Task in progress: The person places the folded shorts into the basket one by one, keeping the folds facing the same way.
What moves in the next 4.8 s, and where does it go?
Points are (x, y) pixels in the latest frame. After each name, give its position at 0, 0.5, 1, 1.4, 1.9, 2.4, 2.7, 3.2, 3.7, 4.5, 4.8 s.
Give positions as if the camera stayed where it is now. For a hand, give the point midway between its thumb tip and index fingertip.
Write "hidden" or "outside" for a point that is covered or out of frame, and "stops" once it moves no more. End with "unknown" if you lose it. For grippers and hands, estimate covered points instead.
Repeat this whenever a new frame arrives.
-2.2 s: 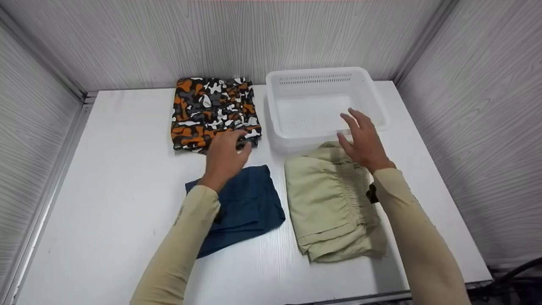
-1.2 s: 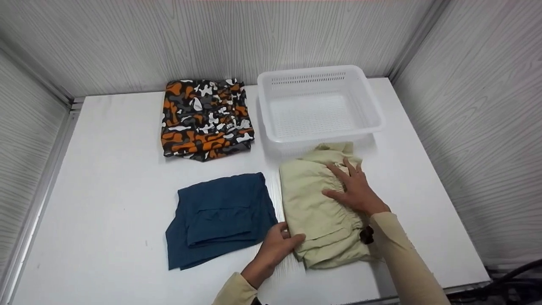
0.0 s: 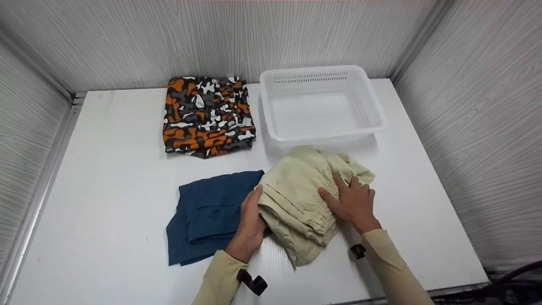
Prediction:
folded light khaki shorts: (310, 200) (307, 198) (295, 193) (285, 190) (285, 190) (282, 189) (279, 189) (285, 199) (301, 183) (323, 114) (318, 99)
left hand: (262, 179) (274, 185) (252, 175) (238, 174) (242, 176) (242, 180) (251, 185) (254, 190) (266, 175) (283, 106) (287, 91)
right hand: (324, 177) (322, 179) (317, 188) (332, 177) (337, 170) (312, 179) (308, 173) (311, 181) (330, 164) (352, 98) (344, 84)

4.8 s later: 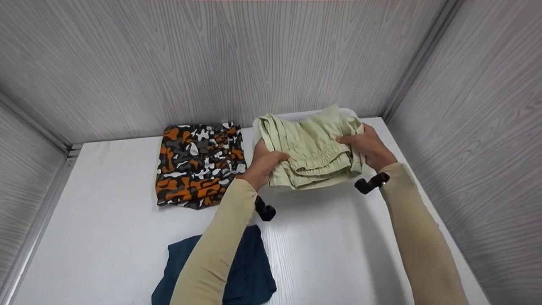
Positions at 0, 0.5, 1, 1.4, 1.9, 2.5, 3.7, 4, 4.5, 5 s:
folded light khaki shorts: (309, 149) (308, 148) (307, 153) (306, 153) (306, 152) (307, 162) stops
folded dark blue shorts: (220, 271) (220, 271) (220, 271) (220, 271) (220, 271) (220, 271) (267, 258) (279, 255) (282, 254) (286, 252)
left hand: (279, 141) (271, 138) (292, 151) (291, 173) unknown
right hand: (335, 131) (326, 137) (314, 140) (303, 164) (303, 166) (316, 164) (325, 220) (326, 219) (325, 220) (302, 231)

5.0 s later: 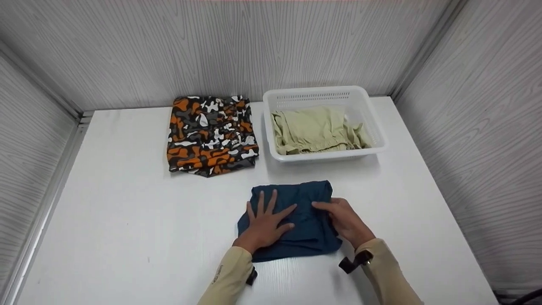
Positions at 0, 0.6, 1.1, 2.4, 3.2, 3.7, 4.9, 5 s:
folded dark blue shorts: (291, 220) (293, 220) (294, 221) (303, 215) (327, 132) (319, 119) (316, 130) (315, 129)
right hand: (309, 199) (317, 194) (320, 194) (325, 192) (350, 110) (341, 100) (314, 133) (314, 132)

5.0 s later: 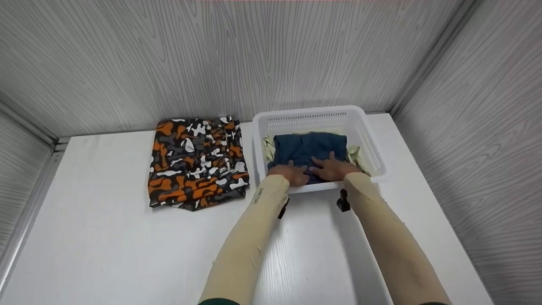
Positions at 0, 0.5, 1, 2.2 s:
folded orange camouflage shorts: (198, 162) (198, 162) (198, 162) (206, 192)
left hand: (304, 166) (308, 164) (248, 164) (239, 215)
right hand: (309, 157) (309, 155) (316, 177) (309, 240)

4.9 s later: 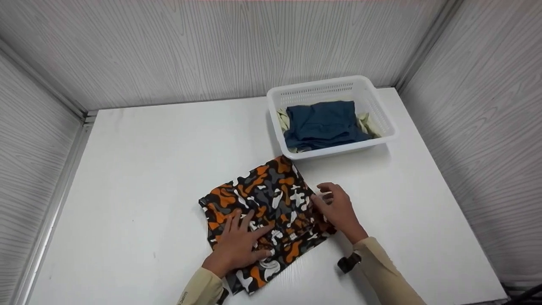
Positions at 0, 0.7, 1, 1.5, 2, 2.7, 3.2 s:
folded orange camouflage shorts: (266, 221) (271, 233) (278, 228) (292, 214) (293, 212) (297, 212) (299, 218)
left hand: (269, 234) (267, 248) (272, 240) (284, 225) (248, 197) (260, 198) (257, 204)
right hand: (310, 189) (310, 199) (311, 200) (318, 193) (323, 193) (325, 193) (326, 198)

